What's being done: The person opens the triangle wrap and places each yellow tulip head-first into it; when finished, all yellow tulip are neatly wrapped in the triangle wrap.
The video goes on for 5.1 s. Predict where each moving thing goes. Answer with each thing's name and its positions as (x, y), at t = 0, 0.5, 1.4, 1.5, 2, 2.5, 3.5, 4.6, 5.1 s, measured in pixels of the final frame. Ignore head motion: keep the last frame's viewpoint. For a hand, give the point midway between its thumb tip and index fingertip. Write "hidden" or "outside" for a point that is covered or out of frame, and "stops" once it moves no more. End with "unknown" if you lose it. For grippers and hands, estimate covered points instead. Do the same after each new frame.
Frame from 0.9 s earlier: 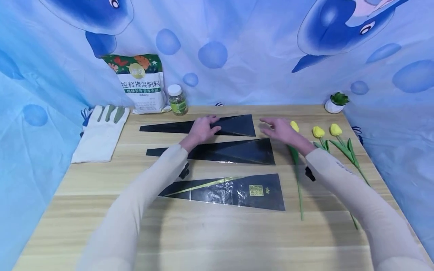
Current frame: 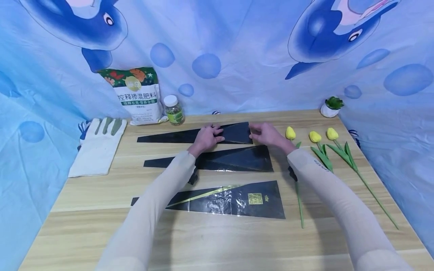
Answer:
right hand: (246, 130) (248, 126) (247, 124) (246, 124) (247, 124) (245, 122) (246, 122) (300, 157) (295, 162)

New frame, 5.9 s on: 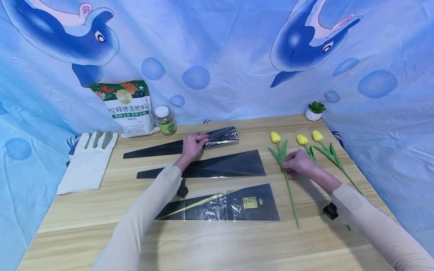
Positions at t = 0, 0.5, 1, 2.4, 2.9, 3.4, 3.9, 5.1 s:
yellow tulip: (284, 171) (285, 168) (288, 135) (281, 115) (280, 116) (277, 117) (273, 119) (252, 127)
right hand: (281, 165) (282, 159) (292, 125) (287, 109) (285, 111) (283, 111) (277, 114) (253, 122)

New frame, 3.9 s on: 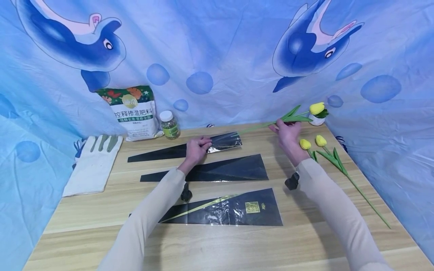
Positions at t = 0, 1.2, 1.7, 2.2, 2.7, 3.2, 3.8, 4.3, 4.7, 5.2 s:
yellow tulip: (276, 123) (255, 131) (251, 132) (247, 133) (246, 133) (243, 134) (241, 137) (237, 138) (233, 139) (230, 140)
right hand: (280, 118) (255, 126) (252, 127) (251, 129) (252, 129) (253, 130) (257, 129) (253, 132) (249, 135) (244, 137)

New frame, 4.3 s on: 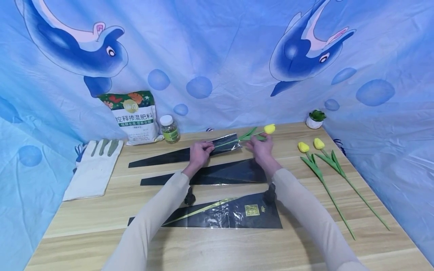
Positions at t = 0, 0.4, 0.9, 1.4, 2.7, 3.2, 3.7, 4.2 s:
yellow tulip: (236, 141) (233, 142) (229, 143) (227, 145) (220, 147) (213, 149) (207, 151) (202, 151)
right hand: (252, 135) (247, 138) (243, 140) (243, 144) (253, 138) (247, 140) (243, 143) (238, 137)

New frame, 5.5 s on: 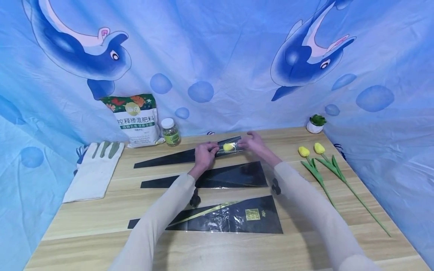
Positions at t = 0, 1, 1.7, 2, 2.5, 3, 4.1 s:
left hand: (215, 147) (226, 170) (233, 173) (234, 176) (234, 174) (232, 173) (231, 170)
right hand: (240, 137) (258, 156) (264, 162) (264, 162) (264, 163) (262, 163) (256, 157)

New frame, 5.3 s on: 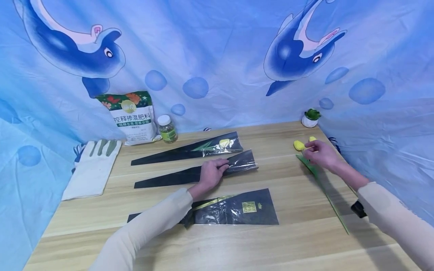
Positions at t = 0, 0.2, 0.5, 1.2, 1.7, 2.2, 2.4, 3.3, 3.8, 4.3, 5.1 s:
yellow tulip: (318, 180) (318, 180) (318, 180) (318, 180) (315, 180) (308, 176) (304, 170) (303, 140) (298, 136) (288, 139) (268, 148)
right hand: (302, 150) (311, 157) (316, 169) (313, 173) (309, 172) (302, 166) (300, 160) (307, 132) (303, 131) (289, 136) (267, 145)

